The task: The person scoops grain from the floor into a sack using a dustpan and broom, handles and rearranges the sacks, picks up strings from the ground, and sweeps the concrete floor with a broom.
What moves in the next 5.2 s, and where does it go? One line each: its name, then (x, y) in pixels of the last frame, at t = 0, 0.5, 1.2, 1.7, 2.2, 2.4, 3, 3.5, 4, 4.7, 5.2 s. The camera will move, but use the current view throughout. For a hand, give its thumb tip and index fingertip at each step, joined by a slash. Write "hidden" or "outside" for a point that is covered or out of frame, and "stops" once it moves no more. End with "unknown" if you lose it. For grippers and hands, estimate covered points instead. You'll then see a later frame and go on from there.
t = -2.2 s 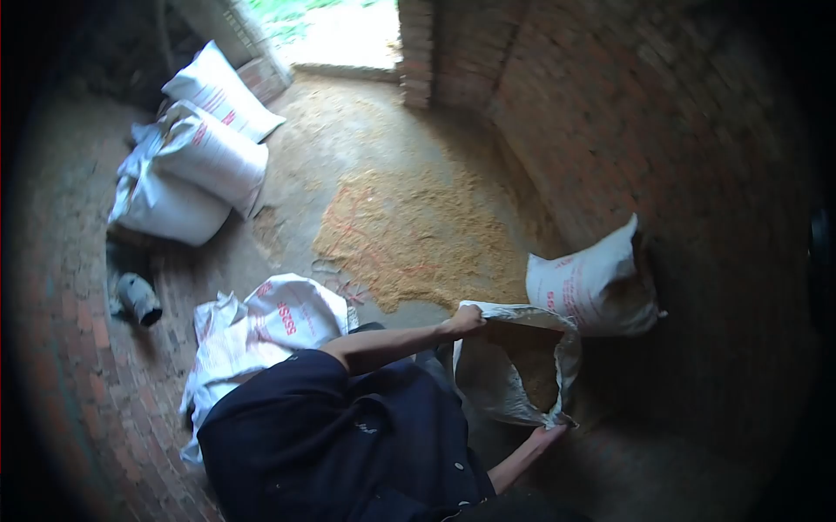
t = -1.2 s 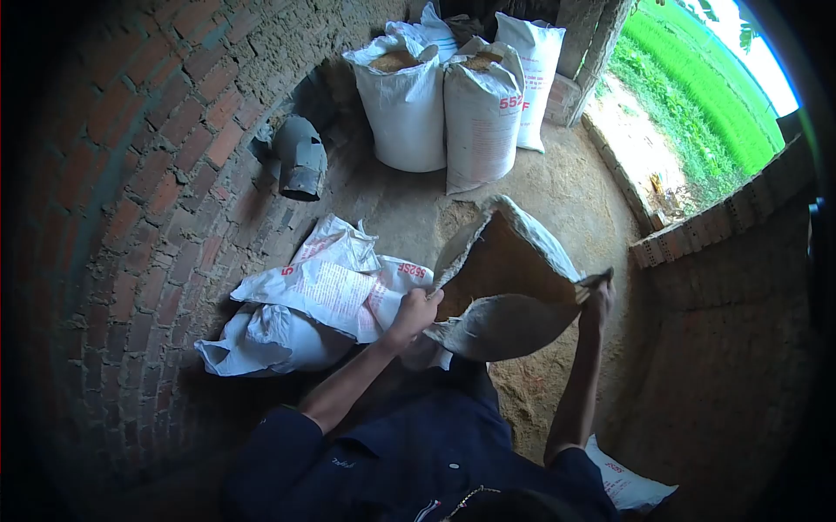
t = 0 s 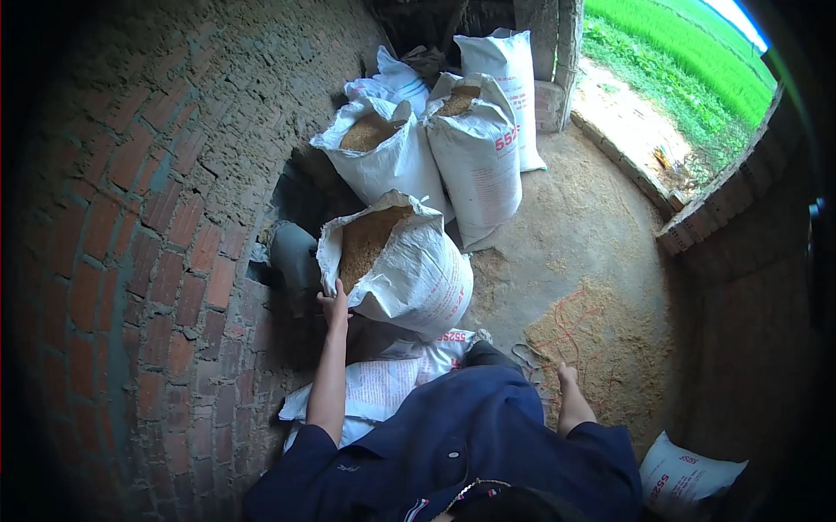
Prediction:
open white grain sack marked 552F: (398, 268) (412, 269) (390, 259) (389, 253) (400, 260) stops
left hand: (342, 279)/(321, 295) (403, 287)/(419, 303) (364, 280)/(366, 281) (354, 274)/(353, 276) (413, 319)/(397, 317) (435, 343)/(432, 343) (552, 392)/(547, 391) (647, 453)/(639, 453) (706, 480)/(698, 479) (719, 471)/(713, 466) (726, 465)/(718, 460)
right hand: (558, 362)/(563, 369) (564, 420)/(561, 425) (581, 400)/(580, 402) (574, 391)/(576, 391) (574, 412)/(573, 416) (580, 426)/(578, 428) (579, 507)/(575, 508) outside outside (697, 520)/(694, 519) outside

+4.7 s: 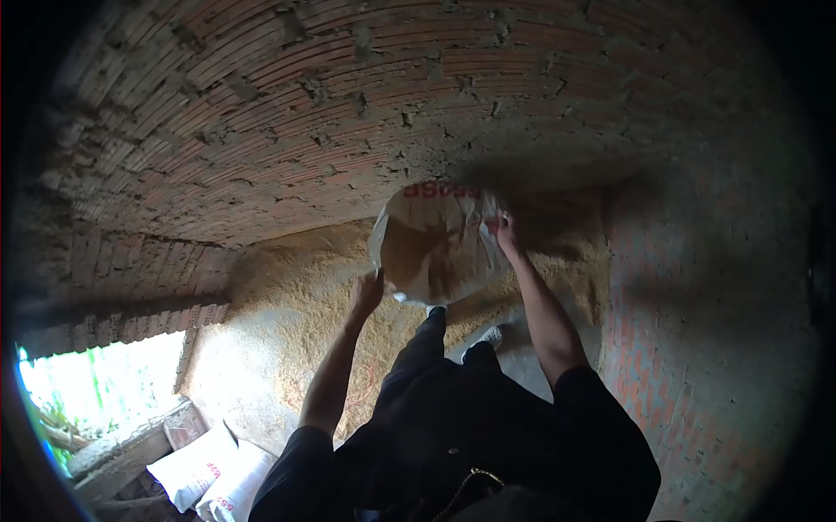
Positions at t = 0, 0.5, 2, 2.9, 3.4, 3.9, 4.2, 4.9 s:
partly filled white sack marked 552SF: (435, 241) (430, 242) (595, 387) (601, 437) (600, 439) (597, 474) (602, 392) (602, 392)
left hand: (382, 266)/(378, 277) (371, 250)/(368, 268) (650, 380)/(637, 369) (641, 434)/(633, 425) (651, 435)/(648, 422) (625, 498)/(633, 501) (580, 513)/(583, 512) (542, 504)/(545, 503)
right hand: (497, 211)/(497, 210) (520, 214)/(508, 225) (602, 470)/(595, 461) (620, 486)/(619, 483) (575, 484)/(570, 481) (503, 489)/(499, 484) (492, 482)/(491, 477) (461, 442)/(457, 442)

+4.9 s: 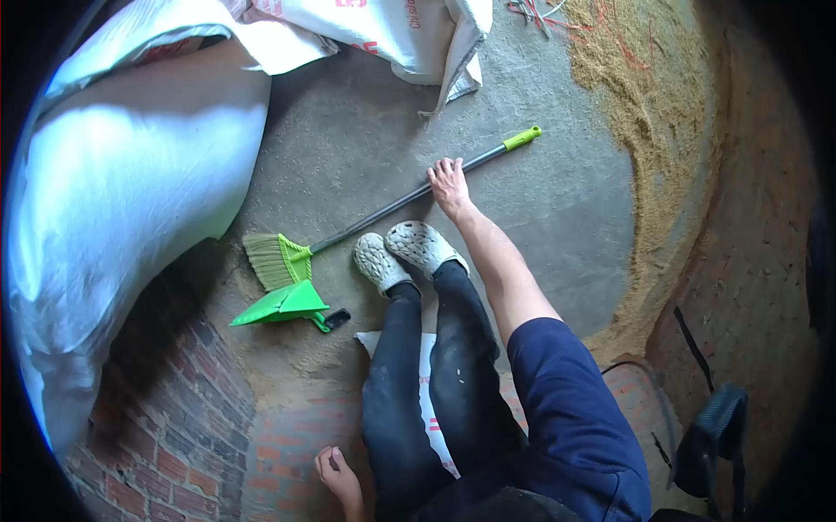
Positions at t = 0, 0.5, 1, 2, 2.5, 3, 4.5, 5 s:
green broom with metal handle: (392, 209) (399, 234) (329, 236) outside hidden (718, 80) (654, 162) (657, 159)
green plastic dustpan: (283, 305) (283, 305) (247, 323) (284, 485) (237, 424) outside outside outside
bunch of red plastic strings: (601, 29) (601, 29) (601, 29) (601, 29) (601, 29) (601, 29) outside outside
left hand: (335, 452)/(334, 453) (323, 473)/(325, 468) (265, 328)/(249, 348) (290, 513)/(303, 505) (239, 482)/(226, 461) outside outside outside
right hand: (438, 182)/(434, 170) (421, 239)/(429, 219) (425, 202)/(435, 169) unknown

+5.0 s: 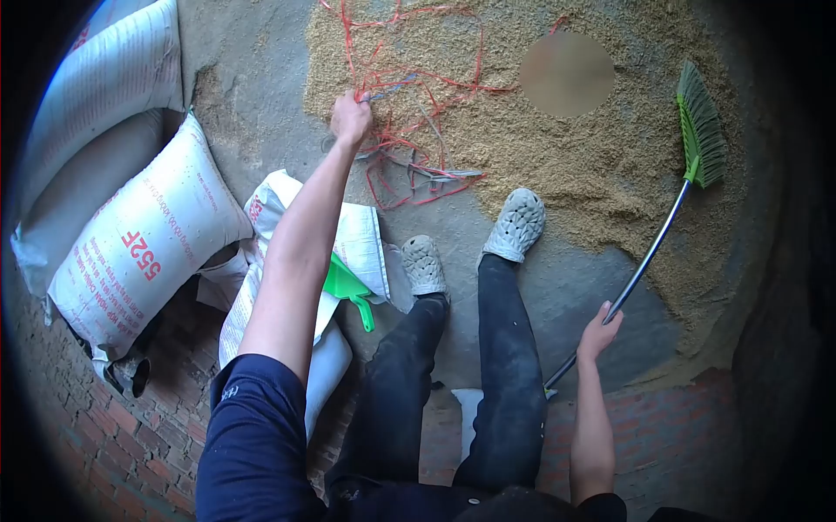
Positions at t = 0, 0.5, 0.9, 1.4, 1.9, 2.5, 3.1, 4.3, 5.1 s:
green broom with metal handle: (653, 248) (721, 317) (755, 444) hidden (333, 509) (438, 337) (404, 282) (479, 326) (357, 386)
bunch of red plastic strings: (398, 104) (294, 158) hidden (163, 404) hidden hidden hidden hidden hidden
grey-white string: (345, 141) (345, 141) (345, 141) (345, 141) (345, 141) (345, 141) (345, 141) (309, 278) hidden
left hand: (364, 93)/(354, 95) (208, 242)/(236, 198) unknown
right hand: (609, 303)/(613, 307) (662, 378)/(662, 375) (684, 482)/(685, 475) outside outside/(366, 518) (469, 453)/(475, 425) (456, 426)/(463, 390) (487, 366)/(499, 346) (385, 429)/(388, 405)

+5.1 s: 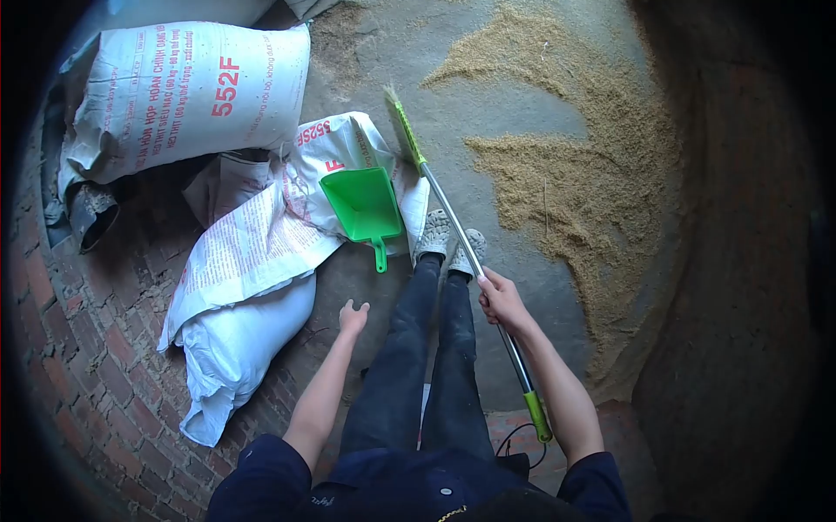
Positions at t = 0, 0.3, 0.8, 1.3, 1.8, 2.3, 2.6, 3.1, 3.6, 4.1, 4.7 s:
green broom with metal handle: (468, 248) (548, 255) (460, 228) (560, 205) (478, 196) (493, 168) (461, 135) (589, 223) (485, 131) (627, 194) (545, 136)
green plastic dustpan: (362, 206) (362, 206) (362, 206) (362, 206) (364, 201) (332, 222) (309, 241) (318, 223) (327, 162) (378, 87) (374, 71)
left hand: (365, 303)/(347, 299) (371, 278)/(355, 273) (384, 264)/(369, 265) (392, 249)/(383, 250) (400, 246)/(395, 251) (355, 282)/(355, 284) (334, 301)/(333, 303) (334, 296)/(332, 298) (324, 245)/(321, 248) (353, 174)/(348, 178) (344, 150)/(341, 155)
right hand: (486, 281)/(481, 270) (544, 284)/(543, 276) (481, 265)/(476, 256) (561, 226)/(554, 222) (480, 186)/(473, 191) (498, 217)/(504, 192) (472, 168)/(474, 149) (581, 249)/(592, 235) (505, 167)/(498, 138) (623, 232)/(630, 221) (563, 189)/(566, 166)

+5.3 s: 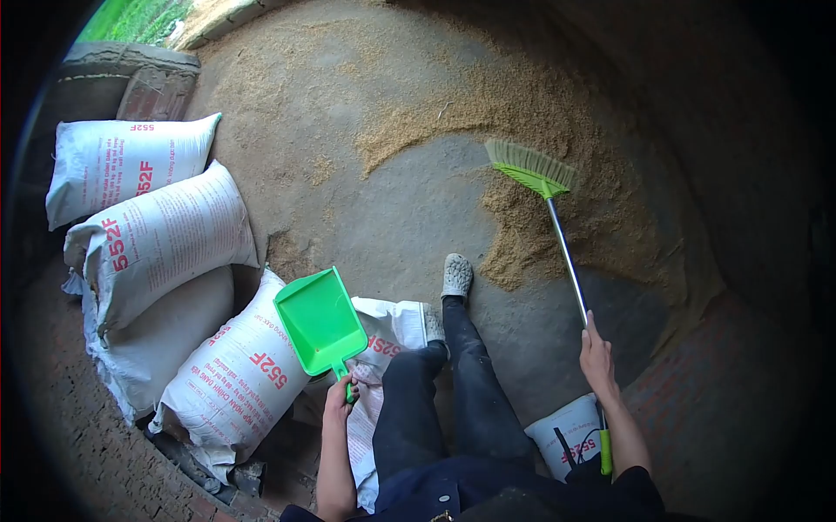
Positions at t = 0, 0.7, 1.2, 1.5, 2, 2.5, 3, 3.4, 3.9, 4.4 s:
green broom with metal handle: (577, 290) (462, 247) (535, 288) (381, 293) (486, 223) (415, 274) (371, 194) (492, 133) (375, 198) (445, 176)
green plastic dustpan: (320, 322) (305, 310) (321, 303) (314, 321) (312, 317) (314, 320) (293, 323) (295, 282) (259, 265) (248, 234)
left hand: (349, 374)/(350, 378) (327, 358)/(328, 361) (335, 353)/(335, 357) (329, 363)/(331, 366) (327, 362)/(330, 365) (330, 361)/(333, 364) (310, 358)/(313, 361) (308, 325)/(313, 323) (267, 307)/(270, 311) (243, 276)/(245, 279)
right hand: (584, 334)/(589, 313) (482, 278)/(479, 258) (540, 327)/(546, 307) (413, 318)/(402, 297) (490, 241)/(495, 225) (427, 314)/(433, 284) (370, 202)/(374, 193) (487, 163)/(492, 148) (404, 216)/(389, 201) (453, 221)/(460, 212)

